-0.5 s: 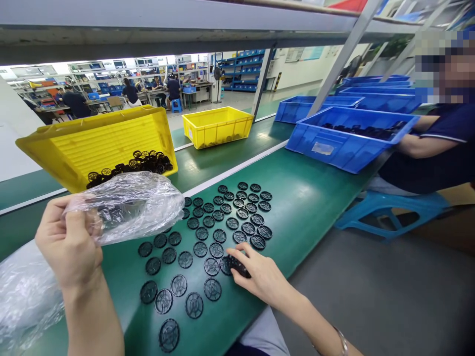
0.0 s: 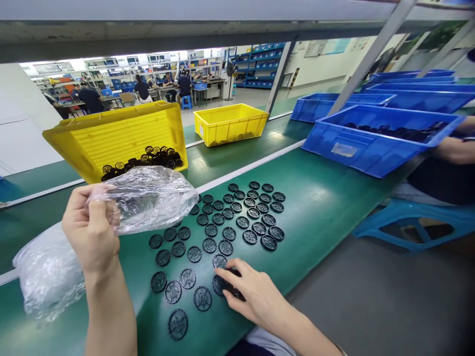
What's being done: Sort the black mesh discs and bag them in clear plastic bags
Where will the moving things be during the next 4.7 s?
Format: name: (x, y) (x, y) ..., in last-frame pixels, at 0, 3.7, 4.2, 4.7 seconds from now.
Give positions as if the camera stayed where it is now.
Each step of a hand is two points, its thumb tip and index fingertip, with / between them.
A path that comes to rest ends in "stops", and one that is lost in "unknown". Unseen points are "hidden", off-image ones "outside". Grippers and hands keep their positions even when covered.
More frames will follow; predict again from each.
clear plastic bag: (148, 200) hidden hidden (133, 198)
stack of black mesh discs: hidden (251, 222) (275, 218) (271, 220)
right hand: (232, 288)/(219, 273) (248, 226)/(244, 216) (269, 218)/(267, 210) (269, 224)/(266, 219)

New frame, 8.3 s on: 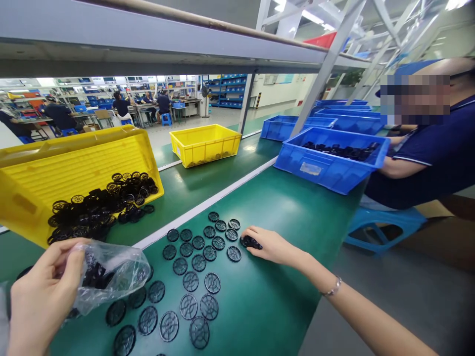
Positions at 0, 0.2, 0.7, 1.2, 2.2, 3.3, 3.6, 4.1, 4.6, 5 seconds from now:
clear plastic bag: hidden (108, 277) (103, 280) (98, 287) (103, 284) (105, 282) (99, 284) (95, 288) (79, 288) (66, 296)
stack of black mesh discs: (251, 242) (236, 235) hidden hidden hidden hidden hidden hidden hidden hidden
stack of black mesh discs: hidden hidden hidden (236, 261) (230, 224) (223, 246) (209, 228) (204, 230) hidden hidden
right hand: (251, 247)/(243, 241) (228, 243)/(223, 232) (63, 289)/(48, 290) (232, 260)/(235, 256) (227, 227)/(223, 219) (222, 250)/(215, 242) (211, 232)/(203, 224) (203, 233)/(198, 229) (47, 302)/(9, 307) (184, 244)/(176, 241)

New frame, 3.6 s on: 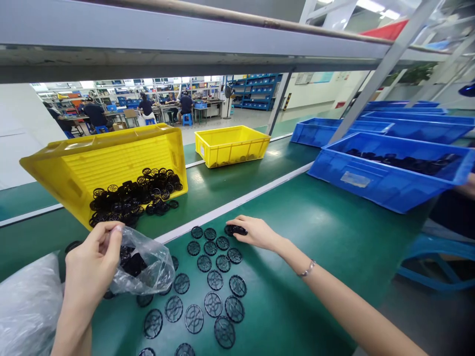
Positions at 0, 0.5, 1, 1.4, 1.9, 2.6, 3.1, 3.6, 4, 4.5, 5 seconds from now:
clear plastic bag: (141, 264) (139, 267) (128, 264) (117, 269) (124, 269) (126, 271) (127, 270) (114, 270) (120, 272) (123, 275) (127, 272)
stack of black mesh discs: hidden hidden hidden hidden (240, 288) (235, 328) (217, 308) (128, 277) hidden hidden hidden
stack of black mesh discs: hidden hidden hidden hidden hidden hidden hidden hidden hidden (227, 294) (224, 245)
left hand: (121, 229)/(121, 228) (119, 232)/(121, 234) (105, 240)/(110, 238) (89, 234)/(94, 234) (98, 233)/(102, 233) (103, 233)/(107, 232) (105, 234)/(108, 234) (110, 239)/(114, 240) (97, 236)/(102, 239) (103, 236)/(108, 237) (107, 233)/(110, 235)
right hand: (237, 233)/(229, 225) (229, 234)/(224, 229) (97, 271)/(72, 270) (216, 241)/(206, 237) (243, 295)/(229, 282) (237, 336)/(219, 317) (221, 318)/(207, 298) (136, 292)/(137, 265) (157, 261)/(148, 248) (222, 292)/(223, 285) (221, 249)/(221, 239)

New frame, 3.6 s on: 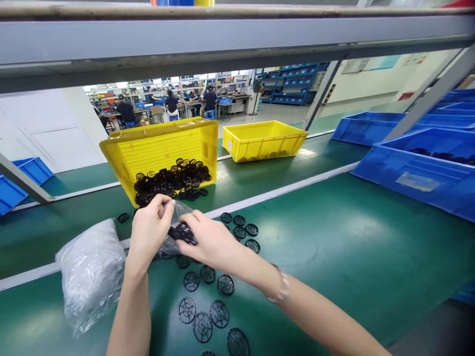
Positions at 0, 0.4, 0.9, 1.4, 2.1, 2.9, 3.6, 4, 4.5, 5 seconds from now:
stack of black mesh discs: hidden hidden (259, 269) (256, 229) (247, 227) (232, 240) (223, 211) (223, 218) (228, 201) hidden
left hand: (172, 202)/(173, 205) (163, 198)/(164, 203) (167, 199)/(167, 203) (168, 198)/(167, 202) (169, 198)/(168, 201) (169, 197)/(169, 203) (165, 197)/(165, 202) (165, 197)/(166, 203) (166, 199)/(167, 204) (157, 198)/(161, 201)
right hand: (191, 245)/(189, 227) (208, 224)/(199, 214) (254, 267)/(255, 262) (253, 232)/(252, 224) (244, 230)/(240, 222) (231, 243)/(224, 233) (225, 215)/(220, 207) (226, 221)/(219, 214) (220, 212)/(213, 200) unknown

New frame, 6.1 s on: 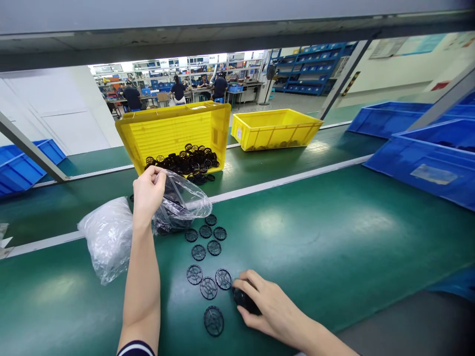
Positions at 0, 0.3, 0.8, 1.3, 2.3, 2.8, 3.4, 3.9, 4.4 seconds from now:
stack of black mesh discs: (245, 299) (231, 284) (220, 320) (212, 290) (206, 222) hidden hidden hidden hidden
stack of black mesh discs: hidden hidden hidden hidden hidden hidden (216, 248) (214, 220) (210, 233)
right hand: (245, 305)/(231, 288) (232, 293)/(221, 278) (221, 327)/(208, 306) (217, 298)/(208, 287) (196, 228)/(189, 215) (192, 199)/(183, 193) (218, 255)/(210, 244) (215, 224)/(207, 216) (208, 241)/(203, 233)

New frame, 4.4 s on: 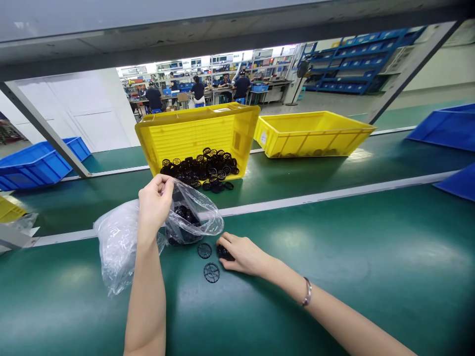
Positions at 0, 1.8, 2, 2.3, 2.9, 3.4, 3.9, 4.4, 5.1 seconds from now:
clear plastic bag: (190, 215) (334, 246) (343, 245) (414, 255) (420, 300) (348, 273) (358, 277) (366, 287) (342, 283)
left hand: (173, 180)/(174, 186) (331, 170)/(322, 182) (323, 166)/(314, 178) (294, 196)/(296, 202) (406, 231)/(387, 239) (370, 280)/(353, 247) (369, 236)/(360, 227) (362, 249)/(355, 257) (345, 237)/(345, 247)
right hand: (223, 261)/(217, 250) (383, 242)/(382, 246) (443, 233)/(437, 243) outside (420, 261)/(346, 228) (353, 238)/(319, 233) (467, 257)/(340, 218) (361, 253)/(334, 216) (361, 252)/(333, 245)

